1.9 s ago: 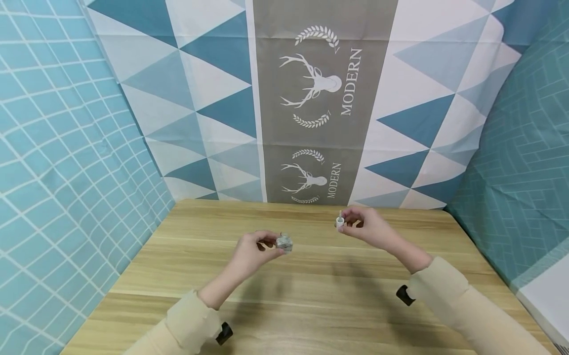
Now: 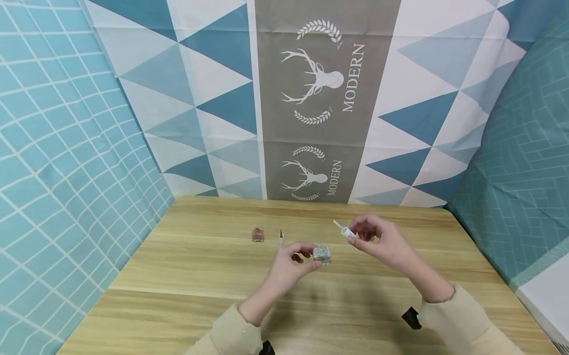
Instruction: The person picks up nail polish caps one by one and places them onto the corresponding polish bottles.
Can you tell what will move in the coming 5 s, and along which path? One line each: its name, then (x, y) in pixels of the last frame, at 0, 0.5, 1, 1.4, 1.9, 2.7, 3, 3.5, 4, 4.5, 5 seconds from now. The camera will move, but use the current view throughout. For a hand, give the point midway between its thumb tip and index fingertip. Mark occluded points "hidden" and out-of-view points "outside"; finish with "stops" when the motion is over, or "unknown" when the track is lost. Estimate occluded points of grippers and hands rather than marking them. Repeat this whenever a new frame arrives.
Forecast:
clear glass nail polish bottle: (322, 255) (323, 259) (325, 260) (325, 259) (325, 260) (326, 262) (327, 262) (330, 262) (332, 261) (332, 258) (332, 257)
white nail polish cap with clear brush: (348, 233) (350, 237) (348, 242) (348, 243) (346, 245) (342, 248) (340, 249) (336, 249) (336, 247) (334, 242) (335, 241)
right hand: (347, 237) (345, 241) (342, 244) (341, 245) (340, 247) (336, 251) (333, 252) (329, 252) (327, 250) (328, 245) (328, 245)

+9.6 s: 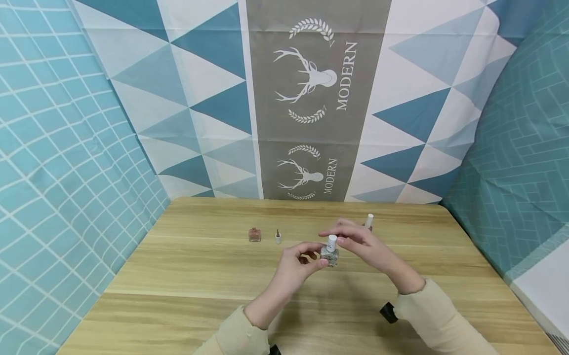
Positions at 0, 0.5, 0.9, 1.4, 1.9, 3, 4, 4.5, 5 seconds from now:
right hand: (325, 239) (325, 241) (325, 241) (327, 243) (327, 243) (325, 249) (329, 250) (324, 247) (325, 246)

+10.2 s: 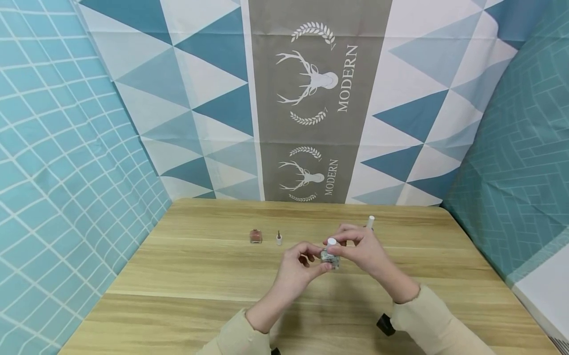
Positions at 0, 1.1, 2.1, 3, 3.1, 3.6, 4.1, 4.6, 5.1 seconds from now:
clear glass nail polish bottle: (330, 259) (331, 259) (330, 259) (327, 254) (328, 253) (346, 245) (366, 238) (375, 236) (380, 241)
white nail polish cap with clear brush: (332, 244) (333, 245) (331, 244) (330, 243) (331, 241) (350, 231) (371, 226) (381, 226) (385, 231)
left hand: (325, 262) (325, 258) (324, 258) (323, 256) (323, 255) (304, 239) (269, 227) (253, 226) (246, 227)
right hand: (322, 248) (325, 244) (323, 246) (325, 246) (326, 244) (345, 233) (366, 228) (377, 227) (382, 231)

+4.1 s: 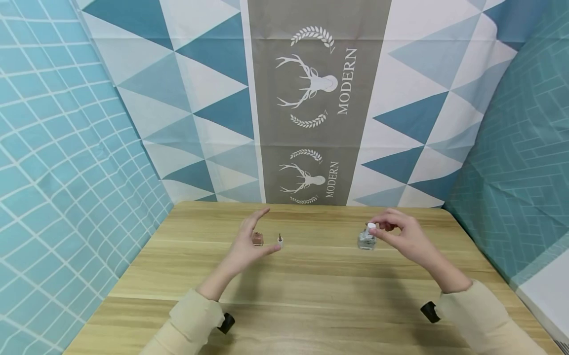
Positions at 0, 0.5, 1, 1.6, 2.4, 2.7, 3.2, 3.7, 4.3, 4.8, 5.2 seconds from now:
clear glass nail polish bottle: (366, 241) (376, 239) (381, 243) (383, 249) stops
white nail polish cap with clear brush: (371, 229) (381, 228) (386, 233) (387, 239) stops
left hand: (270, 229) (253, 228) (247, 229) (248, 233) (250, 241) stops
right hand: (367, 230) (377, 229) (383, 233) (385, 237) (384, 239) (382, 234) (364, 224) (336, 219) (311, 219) (294, 224) (284, 230)

